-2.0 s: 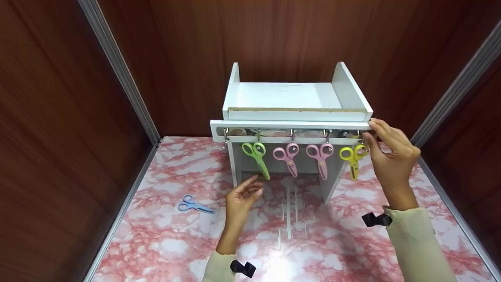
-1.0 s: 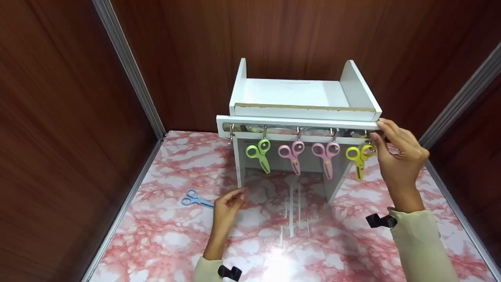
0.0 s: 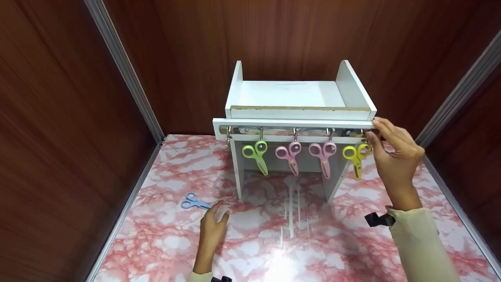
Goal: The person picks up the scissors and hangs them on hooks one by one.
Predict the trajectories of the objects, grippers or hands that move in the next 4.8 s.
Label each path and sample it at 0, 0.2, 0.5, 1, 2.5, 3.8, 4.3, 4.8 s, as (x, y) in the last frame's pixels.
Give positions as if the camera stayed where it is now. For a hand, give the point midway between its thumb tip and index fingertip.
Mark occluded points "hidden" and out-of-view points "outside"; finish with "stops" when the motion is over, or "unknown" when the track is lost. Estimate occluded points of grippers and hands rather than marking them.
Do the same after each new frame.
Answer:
light blue scissors: (196, 203) (196, 203) (196, 203) (195, 203) (201, 198) (209, 200) (212, 199) (216, 198)
left hand: (230, 203) (226, 203) (223, 203) (221, 201) (209, 206) (201, 213) (205, 214) (212, 212)

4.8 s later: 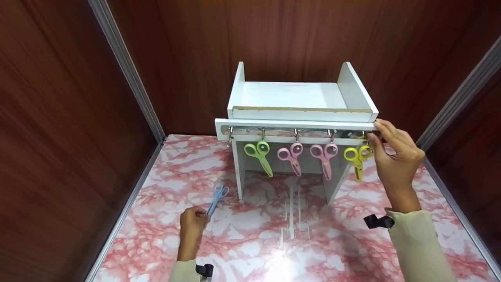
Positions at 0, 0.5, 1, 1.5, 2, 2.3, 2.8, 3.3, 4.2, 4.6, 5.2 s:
light blue scissors: (217, 198) (219, 189) (222, 186) (223, 183) (224, 180) (228, 178) (229, 176) (227, 173) (222, 169) (221, 165) (223, 162)
left hand: (212, 212) (217, 204) (223, 202) (226, 200) (228, 198) (230, 197) (232, 195) (231, 194) (229, 190) (228, 188) (228, 185)

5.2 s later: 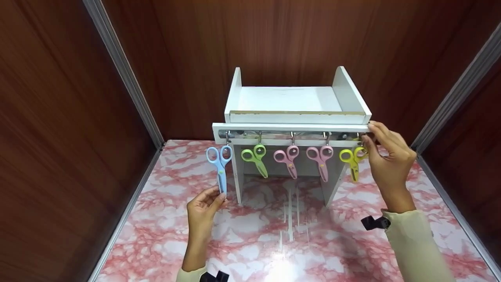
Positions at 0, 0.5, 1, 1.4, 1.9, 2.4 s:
light blue scissors: (221, 165) (221, 163) (221, 164) (222, 164) (223, 163) (228, 154)

